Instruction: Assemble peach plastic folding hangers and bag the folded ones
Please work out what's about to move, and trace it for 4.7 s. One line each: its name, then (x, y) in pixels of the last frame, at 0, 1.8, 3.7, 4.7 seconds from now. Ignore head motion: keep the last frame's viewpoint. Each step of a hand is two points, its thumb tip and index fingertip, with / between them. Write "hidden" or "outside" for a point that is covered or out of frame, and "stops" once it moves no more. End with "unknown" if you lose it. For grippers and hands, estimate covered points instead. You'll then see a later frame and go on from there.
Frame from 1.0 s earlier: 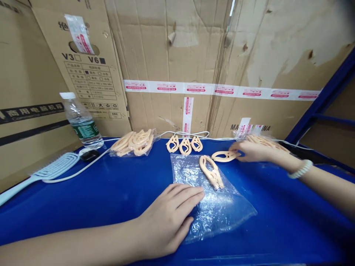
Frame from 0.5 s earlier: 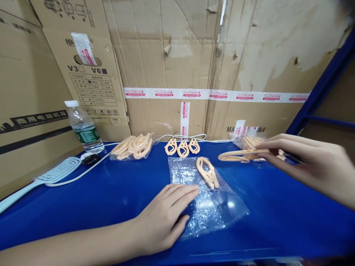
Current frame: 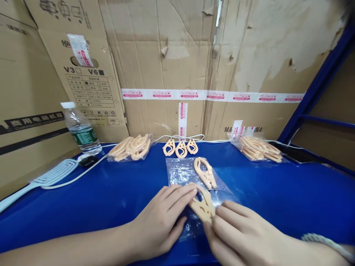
peach folding hanger: (202, 205) (177, 173) stops
peach folding hanger: (192, 146) (217, 219) (196, 175) hidden
peach folding hanger: (181, 149) (181, 149) (220, 223) hidden
left hand: (180, 215)/(197, 195) (178, 210)/(195, 190) (176, 206)/(193, 186) (177, 211)/(195, 192)
right hand: (210, 229)/(207, 237) (242, 243)/(226, 248) (250, 257)/(239, 253) (168, 151)/(163, 145)

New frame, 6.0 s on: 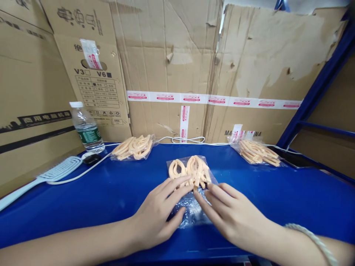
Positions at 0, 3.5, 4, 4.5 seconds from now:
clear plastic bag: (191, 191) (247, 146) stops
right hand: (210, 204)/(197, 193) (212, 149)/(209, 152) (195, 163)/(194, 167) (196, 161)/(195, 166)

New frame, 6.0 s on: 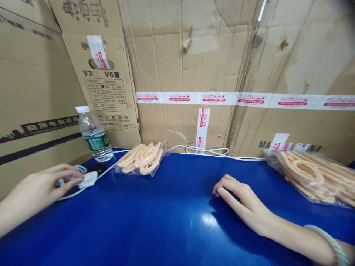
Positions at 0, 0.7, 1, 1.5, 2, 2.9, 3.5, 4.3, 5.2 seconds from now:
white tissue: (88, 180) (73, 177) (76, 183) (72, 191) stops
clear plastic bag: (144, 157) (141, 160) (143, 159) (142, 159) (165, 159) (204, 206) (202, 209) (216, 157) (153, 156)
peach folding hanger: hidden hidden hidden hidden hidden hidden (196, 226) (243, 202) (250, 222)
peach folding hanger: hidden hidden hidden hidden hidden hidden hidden (215, 186) (212, 198)
left hand: (80, 179)/(81, 180) (67, 181)/(69, 181) (71, 182)/(72, 185) (72, 182)/(80, 177) (136, 165)/(163, 174) (176, 222)/(216, 214) (183, 194)/(171, 199) (218, 120)/(219, 126) (89, 178)/(86, 174)
right hand: (219, 188)/(218, 200) (134, 164)/(134, 156) (134, 170)/(129, 161) (138, 164)/(136, 158) (176, 176)/(171, 169) (248, 173)/(233, 174) (254, 216)/(241, 221) (244, 188)/(237, 168) (241, 194)/(231, 175)

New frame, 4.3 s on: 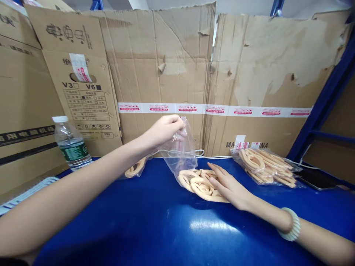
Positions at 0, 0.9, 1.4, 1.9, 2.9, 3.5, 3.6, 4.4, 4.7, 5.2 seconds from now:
white tissue: (48, 200) (48, 200) (48, 203) (49, 191) (54, 192) stops
clear plastic bag: (181, 154) (133, 159) stops
peach folding hanger: (209, 190) (212, 203) (212, 203) (212, 203) (212, 203) (212, 203) (208, 199) (186, 167) (185, 180) (175, 183)
peach folding hanger: (189, 181) (185, 191) (185, 191) (185, 191) (185, 191) (185, 192) (183, 189) (173, 173) (169, 167) (169, 167)
peach folding hanger: hidden (194, 176) (194, 176) (194, 176) (194, 176) (194, 176) (193, 174) (187, 157) (182, 159) (182, 159)
left hand: (184, 127)/(183, 131) (67, 185)/(63, 183) (56, 199)/(53, 200) (50, 182)/(46, 184) (61, 194)/(64, 182) (176, 222)/(185, 194) (194, 225)/(200, 190) (186, 169)/(187, 159) (180, 178)/(182, 180) (167, 175)/(166, 178)
right hand: (209, 179)/(207, 165) (206, 184)/(201, 171) (206, 186)/(199, 176) (207, 185)/(200, 179) (205, 187)/(197, 181) (208, 202)/(205, 174) (202, 207)/(200, 177) (189, 168)/(190, 164) (191, 177)/(191, 173) (201, 175)/(204, 184)

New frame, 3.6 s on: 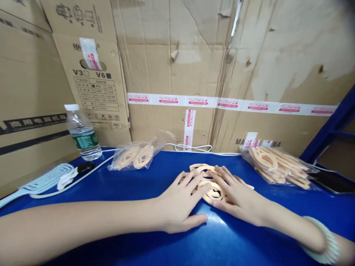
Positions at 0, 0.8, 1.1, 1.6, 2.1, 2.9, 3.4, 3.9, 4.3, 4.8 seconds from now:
peach folding hanger: (219, 194) (195, 161) (195, 174) (186, 176) (188, 188) (178, 225) (177, 218) (182, 185) (187, 195) (187, 192)
peach folding hanger: (192, 183) (182, 166) (179, 161) stops
peach folding hanger: (202, 169) (196, 152) (192, 153) stops
small peach hanger clip piece: hidden hidden hidden hidden (226, 168) (231, 219) (232, 234) (220, 180) (215, 171) (215, 171)
curved peach hanger arm: hidden hidden hidden hidden hidden hidden hidden (188, 180) (191, 182) (216, 175)
left hand: (205, 219)/(210, 185) (195, 163)/(197, 154) (190, 172)/(192, 174) (178, 168)/(176, 171) (190, 173)/(189, 192) (194, 202)/(189, 215) (199, 195)/(188, 208) (176, 159)/(189, 165) (190, 184)/(195, 172) (189, 174)/(190, 186)
right hand: (212, 202)/(209, 172) (197, 162)/(198, 158) (202, 172)/(201, 168) (212, 170)/(215, 180) (209, 181)/(213, 180) (208, 205)/(201, 205) (218, 210)/(208, 217) (224, 185)/(215, 172) (201, 212)/(195, 214) (207, 200)/(206, 210)

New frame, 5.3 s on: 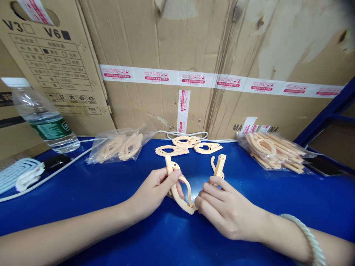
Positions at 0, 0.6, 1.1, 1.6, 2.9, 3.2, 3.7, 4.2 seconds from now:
peach folding hanger: (180, 189) (178, 177) (180, 176) (184, 185) (188, 198) (172, 208) (174, 192) (181, 203)
curved peach hanger arm: (218, 171) (204, 169) stops
small peach hanger clip piece: hidden hidden hidden hidden (217, 215) (206, 186) (220, 175) (219, 172)
left hand: (187, 170)/(183, 183) (184, 174)/(182, 165) (183, 170)/(184, 164) (185, 181)/(188, 171) (188, 199)/(184, 199) (186, 186)/(182, 196) (170, 168)/(173, 166) (181, 170)/(178, 179)
right hand: (202, 205)/(202, 211) (206, 187)/(202, 193) (219, 177)/(219, 177) (204, 206)/(186, 201) (194, 198)/(205, 217) (211, 188)/(202, 193) (226, 172)/(218, 179) (197, 230)/(189, 210)

